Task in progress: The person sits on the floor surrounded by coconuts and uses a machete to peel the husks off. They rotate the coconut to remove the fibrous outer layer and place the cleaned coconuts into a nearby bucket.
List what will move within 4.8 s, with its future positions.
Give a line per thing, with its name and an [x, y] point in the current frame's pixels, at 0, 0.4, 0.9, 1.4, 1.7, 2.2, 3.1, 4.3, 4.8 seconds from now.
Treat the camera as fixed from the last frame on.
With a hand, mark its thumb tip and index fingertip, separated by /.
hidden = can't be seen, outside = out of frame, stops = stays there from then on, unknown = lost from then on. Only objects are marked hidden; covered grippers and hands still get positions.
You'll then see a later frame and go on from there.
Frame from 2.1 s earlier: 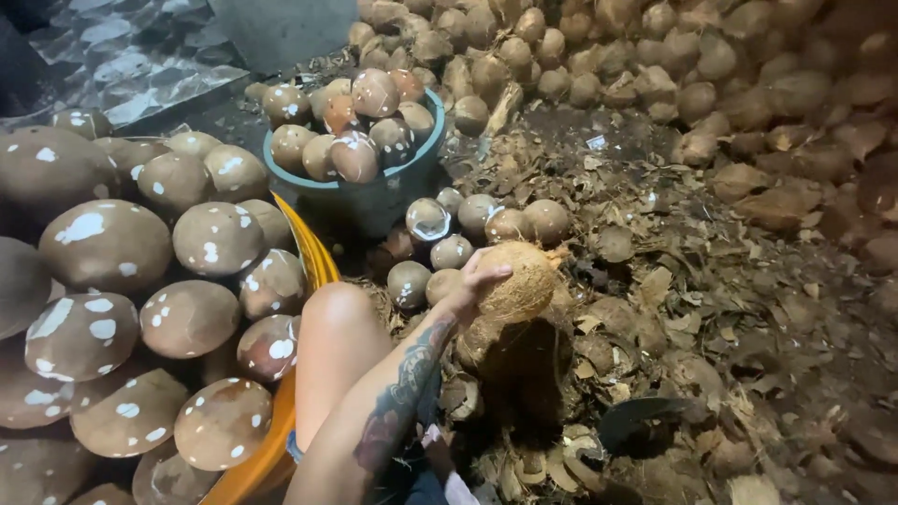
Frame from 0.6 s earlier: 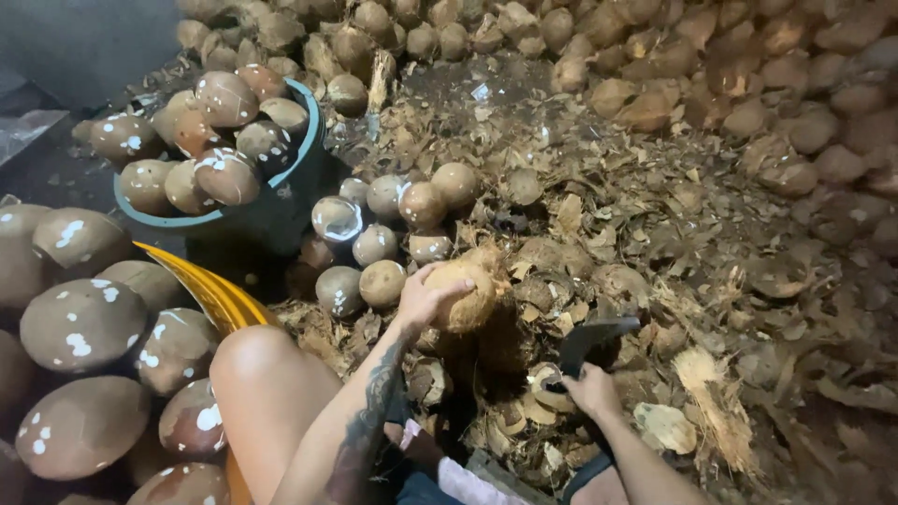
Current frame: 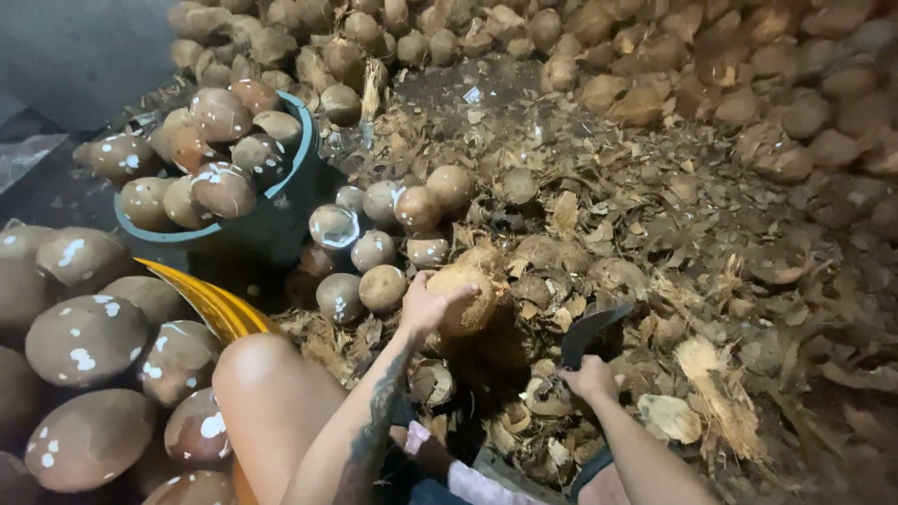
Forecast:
machete with pink handle: [581, 334] [619, 325] [558, 352] [521, 352] [538, 343] [543, 340] [521, 357] [513, 360] [505, 353]
left hand: [481, 290]/[446, 275] [468, 280]/[444, 271] [465, 286]/[448, 272] [452, 289]/[441, 277] stops
right hand: [562, 370]/[576, 369] [595, 336]/[592, 346] [538, 400]/[550, 418] [511, 410]/[520, 419] [537, 427]/[531, 433] [519, 408]/[527, 403] [518, 424]/[523, 427] [515, 430]/[522, 436] [518, 418]/[523, 423]

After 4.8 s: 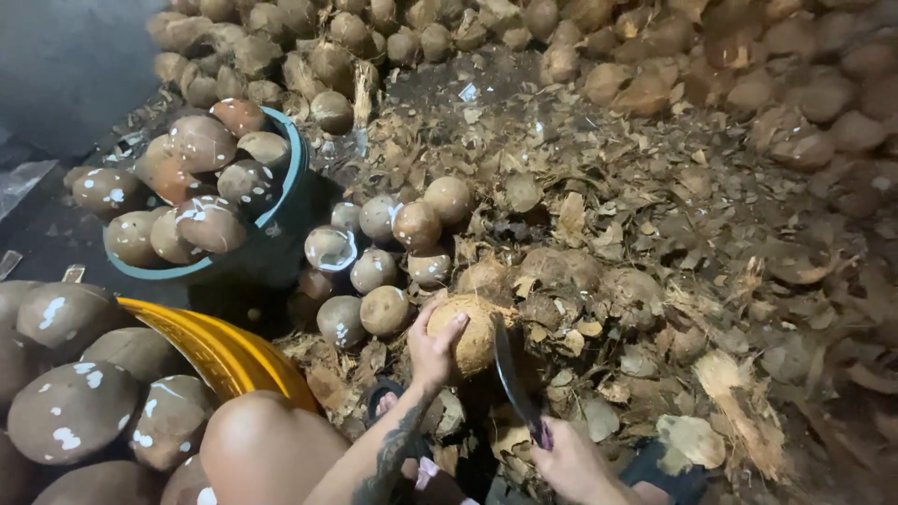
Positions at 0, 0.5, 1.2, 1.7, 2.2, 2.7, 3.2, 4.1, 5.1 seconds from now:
machete with pink handle: [515, 386] [520, 388] [512, 387] [507, 393] [514, 391] [519, 389] [525, 386] [594, 394] [526, 383]
right hand: [532, 448]/[538, 454] [534, 451]/[545, 461] [525, 443]/[533, 455] [514, 467]/[521, 462] [525, 454]/[532, 456] [547, 469]/[547, 483] [518, 454]/[533, 456] [553, 474]/[562, 470] [533, 439]/[535, 444]

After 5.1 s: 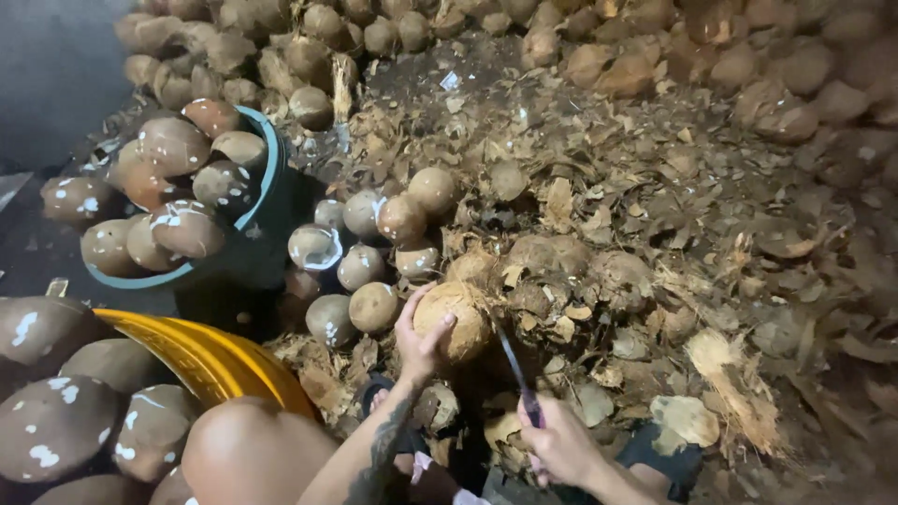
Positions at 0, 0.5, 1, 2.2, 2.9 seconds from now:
machete with pink handle: [516, 369] [515, 367] [507, 369] [537, 396] [532, 372]
right hand: [525, 424]/[527, 429] [519, 420]/[530, 425] [515, 427]/[524, 432] [525, 449]/[531, 446] [521, 440]/[528, 439]

